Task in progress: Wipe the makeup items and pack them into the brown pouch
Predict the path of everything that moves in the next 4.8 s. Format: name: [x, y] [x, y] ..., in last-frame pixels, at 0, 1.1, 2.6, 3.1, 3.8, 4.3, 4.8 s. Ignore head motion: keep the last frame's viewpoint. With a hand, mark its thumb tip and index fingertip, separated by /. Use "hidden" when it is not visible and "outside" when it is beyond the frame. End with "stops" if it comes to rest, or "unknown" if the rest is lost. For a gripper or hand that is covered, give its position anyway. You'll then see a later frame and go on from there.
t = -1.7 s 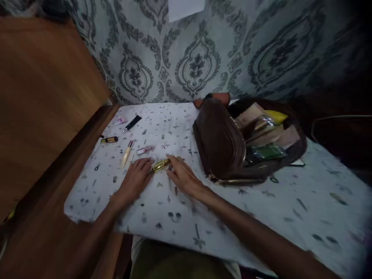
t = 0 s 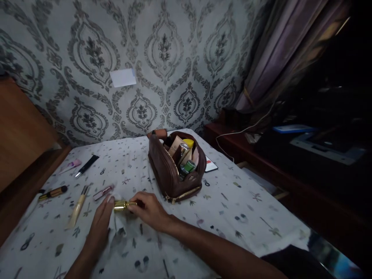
shiny gold bottle: [124, 205] [118, 209] [127, 231] [124, 213] [129, 204] stops
white wipe: [117, 221] [115, 229] [121, 219] [119, 228] [100, 204] [75, 192] [82, 197]
left hand: [110, 206]/[112, 198] [111, 199]/[112, 210] [121, 210]/[125, 209] [120, 202]/[122, 209] [98, 180]/[96, 187] [76, 176]/[75, 175] [86, 177]/[84, 184]
right hand: [127, 207]/[128, 209] [125, 201]/[131, 205] [122, 221]/[127, 222] [123, 213]/[129, 210] [132, 200]/[134, 194] [130, 199]/[135, 196] [131, 194]/[134, 194]

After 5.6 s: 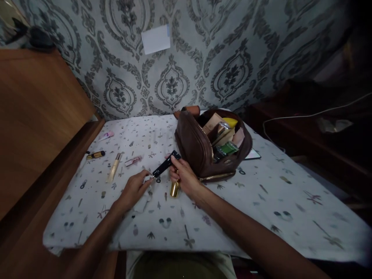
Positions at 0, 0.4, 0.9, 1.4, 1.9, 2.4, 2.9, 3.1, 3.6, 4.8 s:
white wipe: [148, 181] [142, 174] [144, 185] [147, 182] [151, 179] [143, 185] [149, 197] [155, 175] [145, 179] hidden
black makeup tube with silver cap: [165, 165] [162, 165] [160, 167] [150, 171] [146, 163] [147, 167] [157, 183] [160, 179] [157, 176] [138, 170]
left hand: [152, 178]/[152, 178] [142, 167]/[140, 157] [152, 176]/[149, 175] unknown
right hand: [170, 155]/[168, 159] [166, 159]/[165, 161] [167, 160]/[162, 161] [152, 180]/[150, 170] [155, 178]/[151, 169] [165, 169]/[161, 169] [162, 163]/[160, 166] [158, 168]/[163, 172] [166, 162]/[168, 167] [153, 185]/[155, 183]

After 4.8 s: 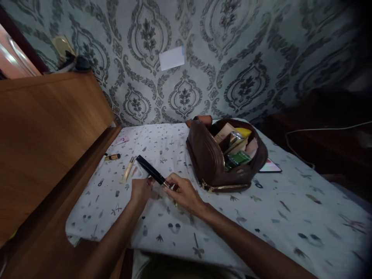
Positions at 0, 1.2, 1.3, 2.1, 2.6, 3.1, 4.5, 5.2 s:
black makeup tube with silver cap: [152, 171] [222, 144] [248, 130] [223, 123] [215, 132] [213, 133] hidden hidden
right hand: [164, 188]/[166, 186] [231, 139]/[224, 135] [252, 124]/[245, 125] [225, 124]/[225, 122] [221, 134]/[215, 133] [220, 134]/[214, 135] [214, 176]/[201, 170] [169, 173]/[167, 179]

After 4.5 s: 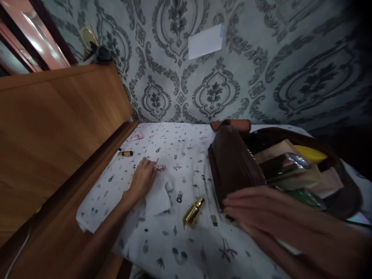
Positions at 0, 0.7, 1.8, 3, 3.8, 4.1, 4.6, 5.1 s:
white wipe: [158, 197] [158, 197] [158, 197] [167, 196] [185, 206] [183, 203] [185, 204] [190, 208]
black and gold makeup stick: [126, 153] [130, 154] [183, 180] [178, 197] [190, 194] [196, 193] [198, 190] [194, 211]
left hand: [156, 168]/[158, 166] [124, 155]/[129, 150] [168, 190]/[170, 180] [171, 177]/[170, 189] [185, 211]/[180, 201] [185, 209]/[178, 201] [183, 209]/[178, 207] [189, 206]/[191, 200]
right hand: [250, 226]/[228, 210] [180, 192]/[177, 197] [189, 196]/[190, 194] [178, 207]/[179, 207] [194, 195]/[196, 208] [192, 203]/[187, 195] [197, 200]/[190, 191] [179, 217]/[184, 217]

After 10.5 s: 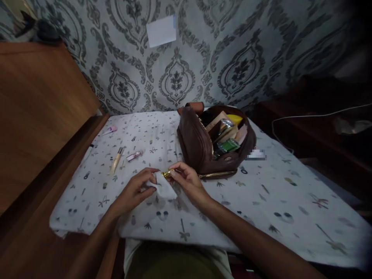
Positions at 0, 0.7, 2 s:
white wipe: [163, 187] [153, 171] [148, 163]
left hand: [155, 187]/[155, 187] [153, 177]/[144, 179] [150, 165]/[142, 168]
right hand: [169, 171]/[169, 172] [164, 177]/[163, 174] [178, 172]/[173, 171]

